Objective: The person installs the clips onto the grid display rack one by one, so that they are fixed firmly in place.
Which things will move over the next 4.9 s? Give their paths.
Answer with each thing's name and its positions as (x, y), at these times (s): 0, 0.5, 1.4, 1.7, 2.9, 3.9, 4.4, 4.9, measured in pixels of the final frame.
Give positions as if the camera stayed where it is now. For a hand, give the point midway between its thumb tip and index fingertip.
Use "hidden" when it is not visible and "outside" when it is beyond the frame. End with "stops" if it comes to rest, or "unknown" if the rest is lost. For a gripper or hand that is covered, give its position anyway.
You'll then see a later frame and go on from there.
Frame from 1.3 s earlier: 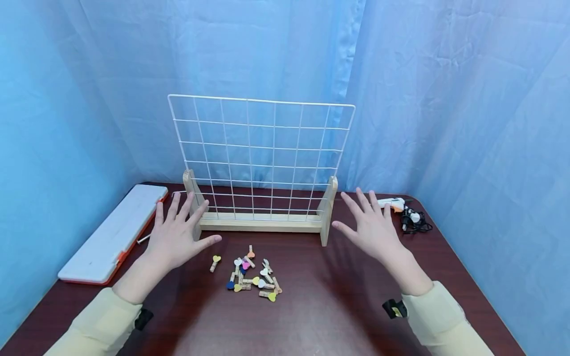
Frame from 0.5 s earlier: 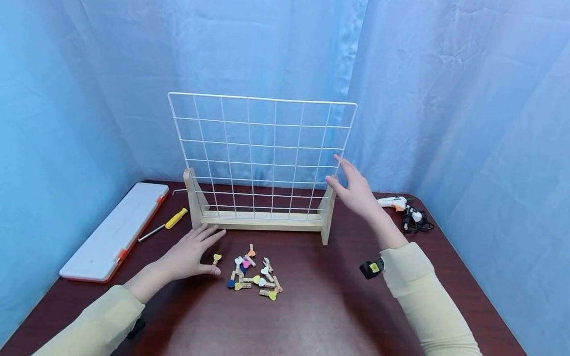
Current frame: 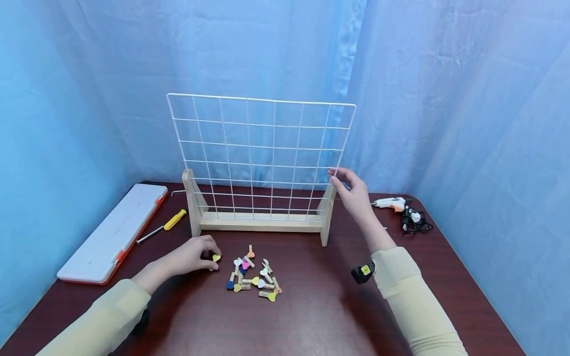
yellow heart clip: (216, 260) (208, 257) (178, 193) (171, 169) (181, 167) stops
left hand: (226, 261) (219, 254) (183, 189) (172, 167) (183, 163) (241, 252) (247, 263) (244, 258)
right hand: (335, 174) (337, 180) (335, 188) stops

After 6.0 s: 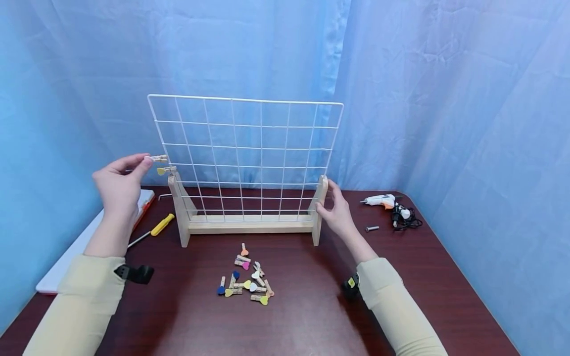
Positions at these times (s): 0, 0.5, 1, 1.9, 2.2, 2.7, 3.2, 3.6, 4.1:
dark blue heart clip: (222, 287) (222, 287) (222, 287) (222, 287) (223, 288) (213, 247) (168, 177) (147, 145) (149, 135)
left hand: (158, 156) (159, 151) (164, 158) (232, 284) (232, 289) (222, 245) (170, 178) (148, 142) (149, 133)

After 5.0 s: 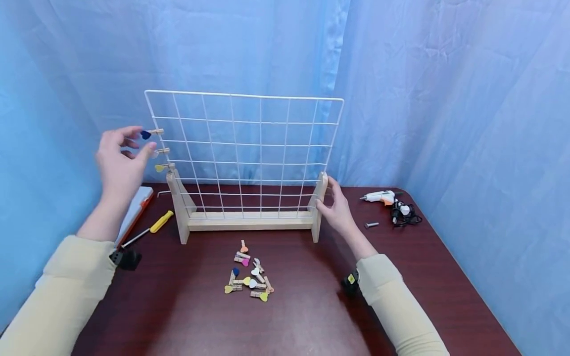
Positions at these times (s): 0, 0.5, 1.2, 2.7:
yellow heart clip: (232, 289) (232, 289) (232, 285) (140, 107)
left hand: (162, 138) (236, 255) (237, 280) (138, 101)

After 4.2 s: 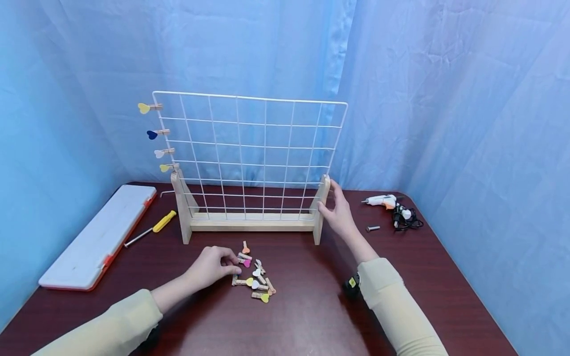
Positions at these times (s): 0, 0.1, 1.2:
dark blue heart clip: (236, 276) (235, 276) (190, 144)
left hand: (245, 266) (245, 269) (198, 134)

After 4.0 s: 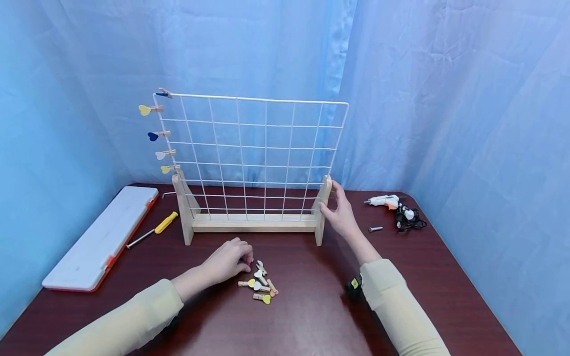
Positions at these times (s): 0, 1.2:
pink heart clip: (248, 263) (203, 146)
left hand: (255, 265) (210, 141)

